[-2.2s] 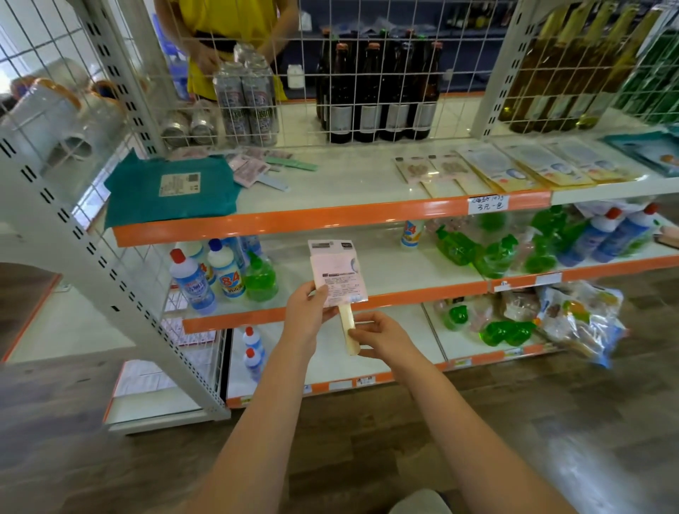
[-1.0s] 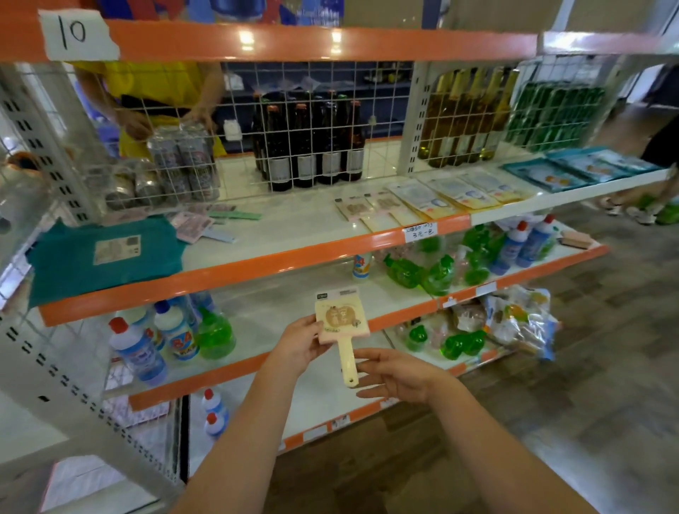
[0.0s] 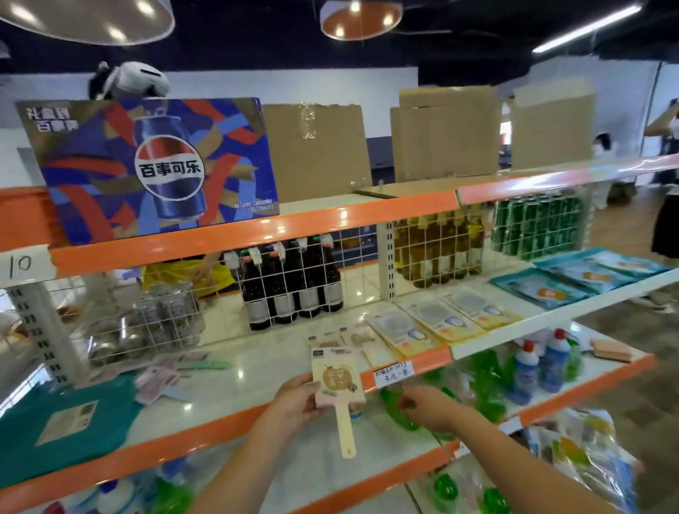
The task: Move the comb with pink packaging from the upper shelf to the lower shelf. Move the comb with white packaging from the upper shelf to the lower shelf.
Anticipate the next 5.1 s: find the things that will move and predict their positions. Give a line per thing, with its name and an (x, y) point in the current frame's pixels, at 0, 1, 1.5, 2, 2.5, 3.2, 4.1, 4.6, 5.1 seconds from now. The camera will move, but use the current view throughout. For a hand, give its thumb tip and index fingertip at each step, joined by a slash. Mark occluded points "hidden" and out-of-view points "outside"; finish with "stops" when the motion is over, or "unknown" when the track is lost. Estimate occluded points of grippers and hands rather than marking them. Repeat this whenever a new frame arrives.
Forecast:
cream-handled comb in pink packaging: (338, 386) (287, 345) (284, 348) (290, 361) stops
white-blue comb in packaging: (157, 385) (157, 385) (157, 385) (157, 385) (157, 385) (157, 385) (157, 385) (162, 380) (193, 379)
left hand: (319, 388)/(322, 378) (272, 347)/(271, 341) (267, 347)/(272, 344) (246, 361)/(250, 362) (257, 363)/(259, 366) (214, 390)/(210, 394) (135, 423)/(135, 426) (147, 408)/(151, 407) (183, 416)/(186, 417)
right hand: (403, 404)/(396, 402) (316, 338)/(315, 340) (296, 339)/(298, 337) (303, 349)/(305, 354) (315, 341)/(316, 345) (270, 369)/(262, 373) (172, 396)/(181, 386) (168, 395)/(180, 396) (222, 394)/(217, 397)

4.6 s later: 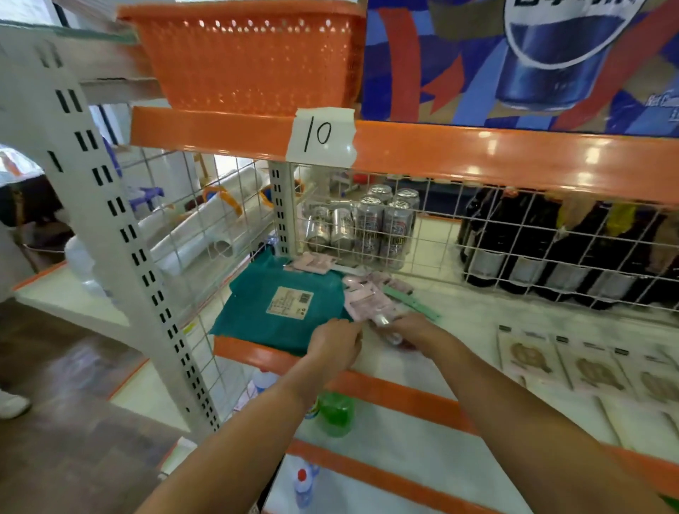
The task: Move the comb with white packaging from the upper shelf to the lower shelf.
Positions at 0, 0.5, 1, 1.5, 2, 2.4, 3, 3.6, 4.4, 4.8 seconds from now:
white-blue comb in packaging: (370, 304) (419, 337) (520, 450) outside outside outside outside outside outside (651, 453)
left hand: (355, 331)/(356, 329) (395, 370)/(393, 367) (462, 477)/(453, 466) outside outside outside outside outside (546, 487)/(535, 472) (530, 383)/(518, 387)
right hand: (375, 326)/(383, 329) (448, 373)/(438, 372) outside/(518, 508) outside outside outside outside outside outside (587, 467)/(565, 445)

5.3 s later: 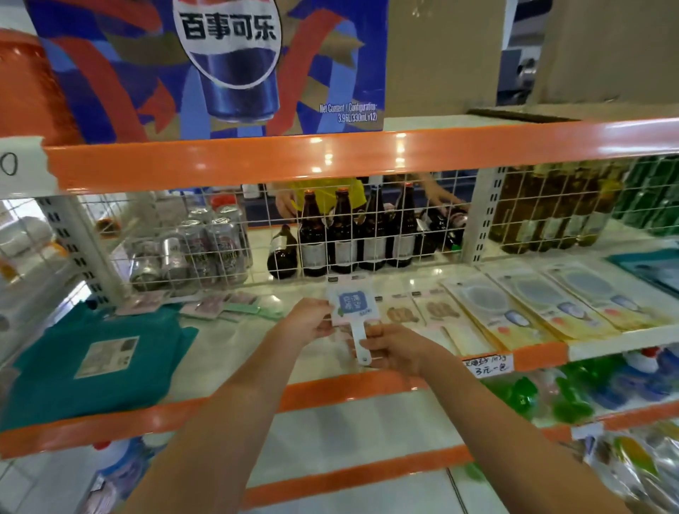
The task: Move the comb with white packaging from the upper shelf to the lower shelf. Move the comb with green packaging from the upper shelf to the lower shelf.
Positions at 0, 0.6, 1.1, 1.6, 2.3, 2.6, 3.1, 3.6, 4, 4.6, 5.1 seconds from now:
white-blue comb in packaging: (353, 308) (353, 318) (353, 323) (354, 325) (354, 319) stops
green comb in packaging: (206, 307) (206, 307) (206, 307) (206, 307) (206, 307) (206, 307) (206, 307) (206, 307) (206, 307) (204, 308) (241, 313)
left hand: (333, 310)/(341, 309) (334, 316)/(337, 323) (335, 324)/(329, 322) (336, 326)/(328, 327) (324, 321)/(314, 317) (297, 340)/(288, 332) (236, 360)/(227, 356) (207, 342)/(200, 336) (207, 340)/(205, 334) (212, 340)/(213, 334) (227, 358)/(224, 352)
right hand: (361, 346)/(352, 337) (386, 318)/(381, 317) (382, 325)/(381, 333) (380, 330)/(381, 331) (382, 308)/(379, 310) (357, 318)/(352, 320) (292, 326)/(283, 324) (254, 308)/(250, 300) (244, 308)/(243, 303) (226, 320)/(223, 318) (259, 341)/(257, 339)

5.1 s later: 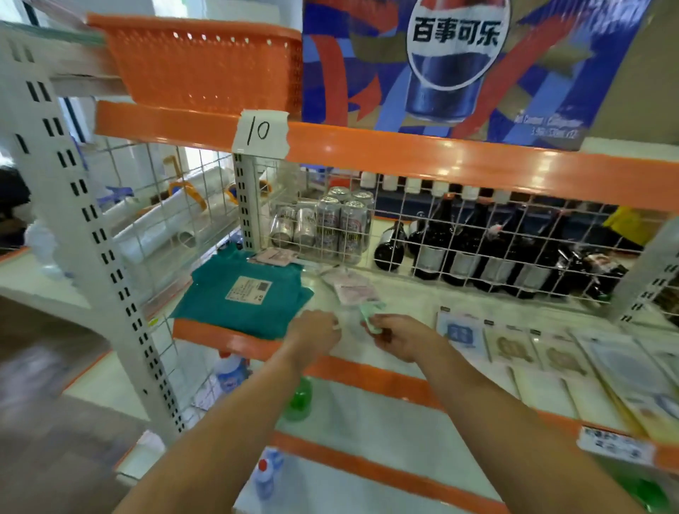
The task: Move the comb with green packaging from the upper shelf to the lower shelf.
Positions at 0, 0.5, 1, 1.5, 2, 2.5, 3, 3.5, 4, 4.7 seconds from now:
green comb in packaging: (356, 291) (360, 353) (315, 393) (269, 472) (252, 512) (259, 507) outside (329, 512) (435, 458) (571, 391)
left hand: (336, 326)/(333, 319) (321, 411)/(321, 395) (277, 435)/(284, 419) (240, 459)/(256, 467) (231, 498)/(242, 497) (240, 496)/(251, 496) (247, 491)/(260, 487) (297, 492)/(307, 476) (394, 451)/(397, 437) (516, 370)/(509, 367)
right hand: (369, 322)/(364, 319) (362, 413)/(361, 406) (307, 468)/(313, 457) outside outside outside outside outside outside/(413, 508) (567, 448)/(558, 432)

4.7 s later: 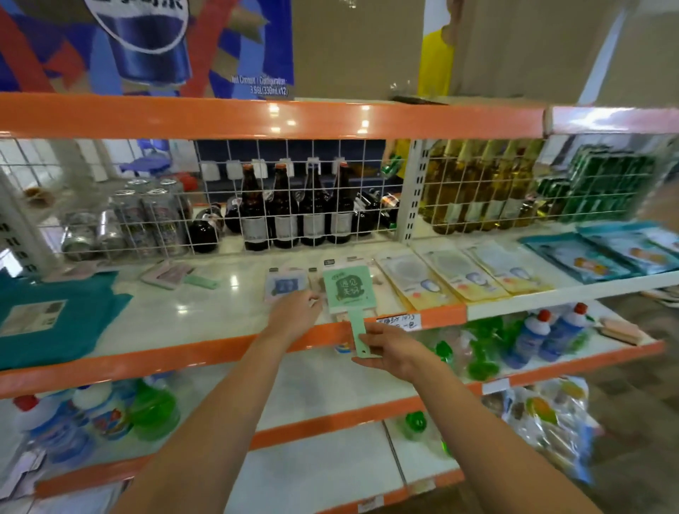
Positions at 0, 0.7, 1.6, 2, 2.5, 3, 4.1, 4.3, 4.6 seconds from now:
green comb in packaging: (351, 295) (330, 257) (330, 283) stops
left hand: (320, 295)/(320, 296) (311, 251)/(313, 251) (308, 272)/(309, 279) (304, 271)/(303, 276) (308, 274)/(307, 278) (308, 274)/(307, 274) (132, 330)/(116, 327) (124, 329)/(113, 324) (128, 318)/(115, 317)
right hand: (359, 337)/(350, 328) (337, 290)/(332, 284) (361, 264)/(354, 265) (355, 265)/(357, 270) (348, 278)/(349, 283) (352, 268)/(351, 275) (201, 297)/(200, 293) (200, 292)/(200, 285) (206, 280)/(209, 275)

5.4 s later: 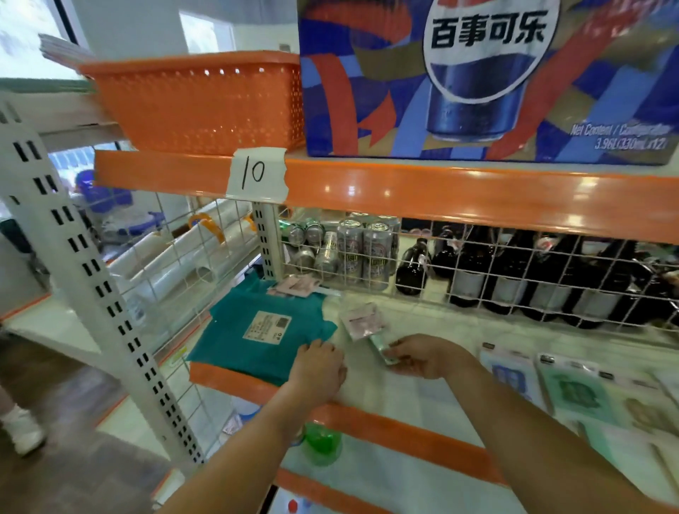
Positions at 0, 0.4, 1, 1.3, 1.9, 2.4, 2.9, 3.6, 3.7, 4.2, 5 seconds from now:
green comb in packaging: (365, 323) (379, 341) (461, 464) outside outside outside outside outside outside outside outside
left hand: (342, 361)/(336, 352) (346, 387)/(347, 377) outside/(435, 499) outside outside outside outside outside outside outside outside
right hand: (380, 357)/(381, 356) (381, 407)/(390, 399) outside outside outside outside outside outside outside outside outside

